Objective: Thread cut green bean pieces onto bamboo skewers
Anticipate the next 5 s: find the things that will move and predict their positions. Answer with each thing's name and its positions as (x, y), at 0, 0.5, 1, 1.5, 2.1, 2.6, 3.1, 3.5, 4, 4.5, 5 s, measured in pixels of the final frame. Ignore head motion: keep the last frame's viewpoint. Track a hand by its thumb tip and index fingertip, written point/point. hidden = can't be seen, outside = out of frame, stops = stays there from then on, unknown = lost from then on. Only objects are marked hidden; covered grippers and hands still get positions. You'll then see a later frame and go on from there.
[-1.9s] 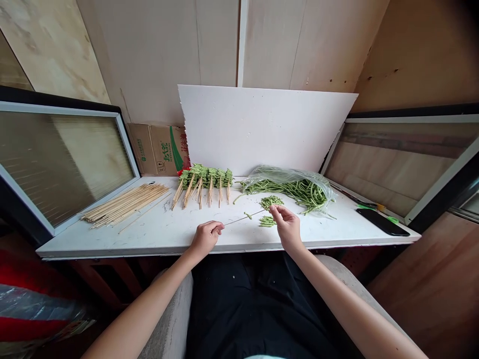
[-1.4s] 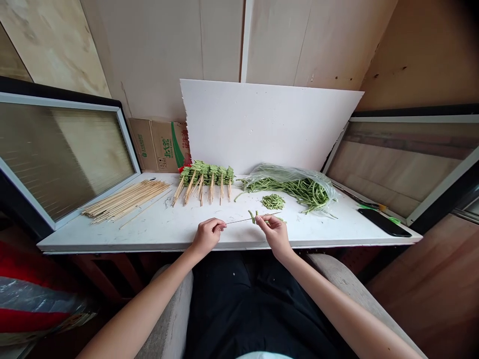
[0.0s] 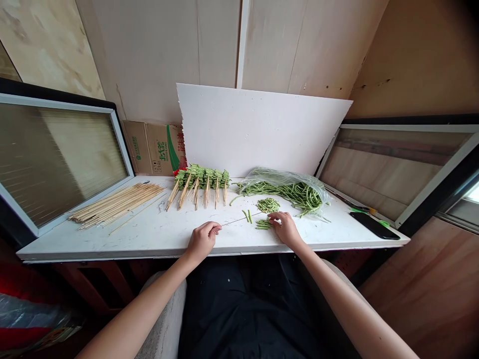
cut green bean piece: (268, 220) (272, 214) (271, 215) (271, 216) (270, 216) (270, 215) (270, 216) (258, 219) (253, 219) stops
right hand: (271, 219)/(267, 218) (276, 211)/(274, 207) (274, 214)/(269, 215) (273, 214)/(269, 216) (273, 214)/(270, 215) (273, 214)/(270, 215) (272, 215)/(269, 217) (259, 221)/(259, 223) (251, 224)/(252, 226) (270, 215)/(267, 214) (272, 220)/(263, 218)

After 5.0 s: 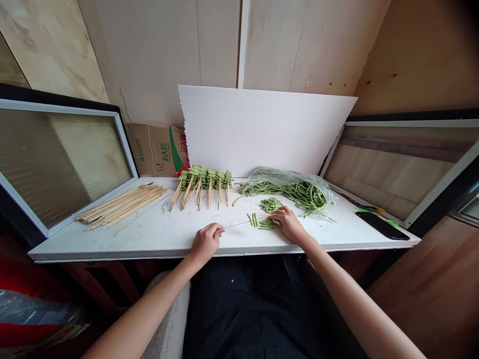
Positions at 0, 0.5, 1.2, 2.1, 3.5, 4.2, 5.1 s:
cut green bean piece: (271, 218) (275, 211) (274, 215) (272, 216) (268, 215) (257, 222) (257, 220)
right hand: (275, 220)/(266, 218) (275, 212)/(273, 208) (275, 215)/(272, 214) (274, 214)/(271, 215) (269, 214)/(267, 215) (258, 221)/(257, 223) (276, 223)/(274, 219)

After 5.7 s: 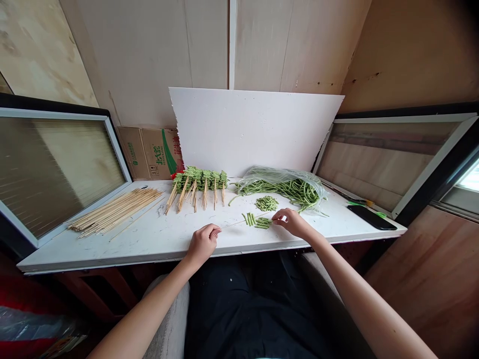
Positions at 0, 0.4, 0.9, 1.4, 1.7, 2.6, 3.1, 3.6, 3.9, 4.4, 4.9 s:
bamboo skewer with bean pieces: (241, 222) (242, 223) (243, 225) (243, 227) (244, 228) (245, 230) stops
cut green bean piece: (253, 219) (254, 220) (255, 222) (256, 224) (256, 225) (257, 229) stops
right hand: (274, 221)/(272, 221) (271, 219)/(269, 220) (266, 223)/(266, 224) (266, 223)/(265, 224) (266, 223)/(264, 224) (263, 222)/(264, 225) stops

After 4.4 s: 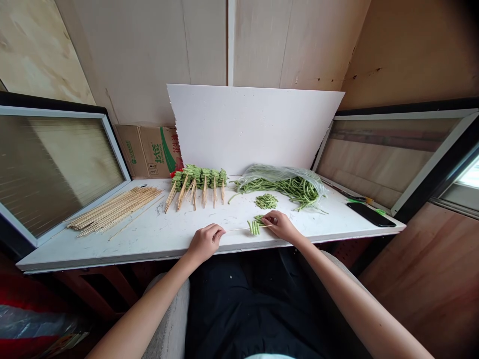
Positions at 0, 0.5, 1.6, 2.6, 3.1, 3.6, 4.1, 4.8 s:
bamboo skewer with bean pieces: (245, 229) (245, 230) (245, 229) (241, 219) stops
cut green bean piece: (257, 227) (257, 228) (257, 227) (253, 215) stops
cut green bean piece: (263, 220) (263, 221) (263, 220) (269, 211) (265, 212) stops
right hand: (262, 219)/(262, 222) (261, 219)/(262, 222) (261, 218)/(262, 222) (273, 207)/(268, 211) (270, 209)/(265, 211) stops

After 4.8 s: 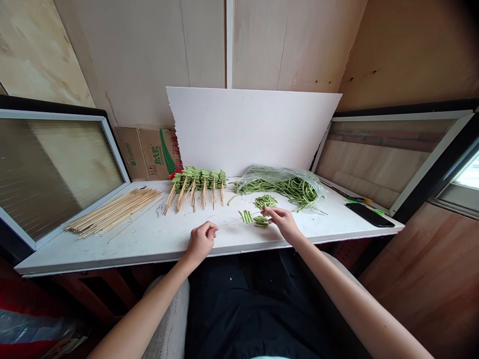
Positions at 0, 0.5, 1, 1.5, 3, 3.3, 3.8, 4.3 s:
cut green bean piece: (264, 210) (264, 210) (252, 216) (252, 213) (251, 216) stops
right hand: (267, 209)/(263, 210) (263, 208)/(263, 212) (254, 216)/(254, 220) (266, 212)/(262, 212) (268, 212)/(265, 212) (268, 212)/(265, 213) (264, 212)/(263, 215) (264, 214)/(263, 218)

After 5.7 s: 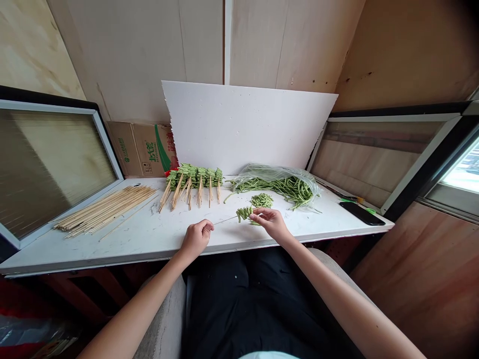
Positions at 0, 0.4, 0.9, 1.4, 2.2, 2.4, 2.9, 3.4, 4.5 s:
cut green bean piece: hidden hidden (262, 213) (261, 212) (260, 211) (260, 212) (259, 212) (258, 210) (249, 206)
right hand: (251, 217)/(251, 215) (258, 213)/(254, 209) (261, 213)/(260, 210) (264, 210)/(261, 208) (263, 210)/(261, 208) (261, 211)/(260, 210) (260, 215)/(261, 211) (259, 211)/(259, 210) (257, 217)/(256, 216)

